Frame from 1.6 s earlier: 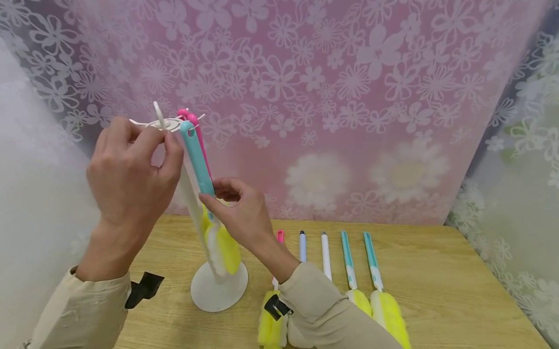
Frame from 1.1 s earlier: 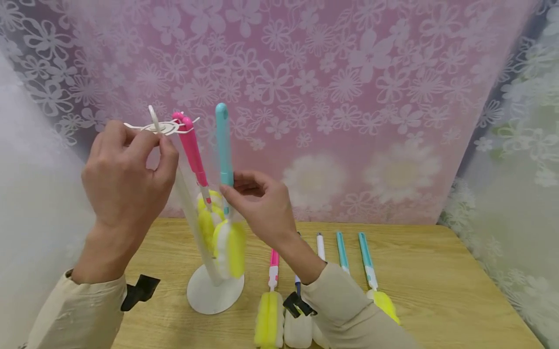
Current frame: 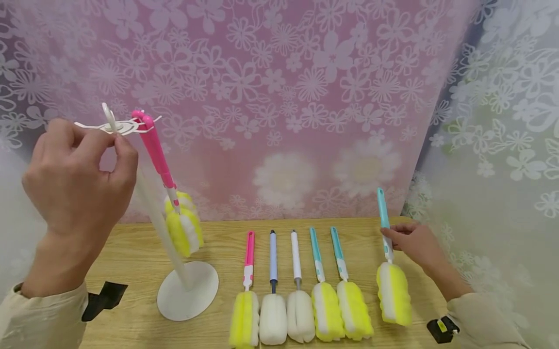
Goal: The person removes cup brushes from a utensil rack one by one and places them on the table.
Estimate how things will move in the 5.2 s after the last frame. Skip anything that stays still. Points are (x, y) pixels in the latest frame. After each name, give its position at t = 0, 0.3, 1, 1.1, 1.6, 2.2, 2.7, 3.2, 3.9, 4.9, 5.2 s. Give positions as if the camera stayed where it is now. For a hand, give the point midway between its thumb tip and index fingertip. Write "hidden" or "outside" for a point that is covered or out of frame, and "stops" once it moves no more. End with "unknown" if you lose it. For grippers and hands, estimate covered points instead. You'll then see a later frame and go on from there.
teal-handled yellow sponge cup brush: (389, 256) (379, 269) (369, 278) stops
pink-handled yellow sponge cup brush: (169, 186) (169, 186) (169, 186) (169, 186) (169, 186) (169, 186) (169, 186) (169, 186) (160, 194) (162, 200) (207, 192)
left hand: (116, 144) (118, 144) (117, 145) (117, 145) (120, 142) (122, 138) (122, 140) (115, 143) (128, 135) (125, 137) (124, 137)
right hand: (387, 229) (376, 248) (366, 261) (366, 261) (370, 258) (377, 248) (352, 242) (303, 236) (180, 191) (176, 189) (223, 179)

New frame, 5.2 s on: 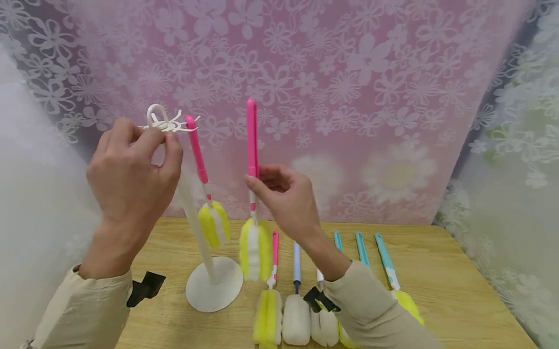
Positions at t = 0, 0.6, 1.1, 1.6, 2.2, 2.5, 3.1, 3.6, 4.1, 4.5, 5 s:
pink-handled yellow sponge cup brush: (253, 191) (422, 206) (448, 268) (431, 283) (427, 284) stops
left hand: (172, 137) (172, 139) (172, 140) (174, 138) (175, 137) (173, 137) (160, 135) (164, 140) (175, 135) stops
right hand: (257, 179) (422, 188) (441, 242) (421, 260) (416, 265) (423, 264) (401, 242) (334, 238) (241, 194) (206, 182) (208, 182)

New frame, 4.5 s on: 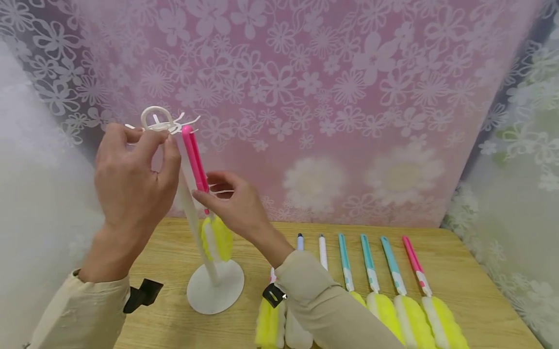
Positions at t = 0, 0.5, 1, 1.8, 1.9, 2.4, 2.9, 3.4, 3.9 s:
pink-handled yellow sponge cup brush: (204, 194) (208, 191) (252, 175) (459, 208) (472, 221) (478, 274) (463, 292) (457, 292) hidden
right hand: (207, 185) (210, 185) (251, 173) (461, 195) (476, 207) (471, 248) (457, 267) (449, 270) unknown

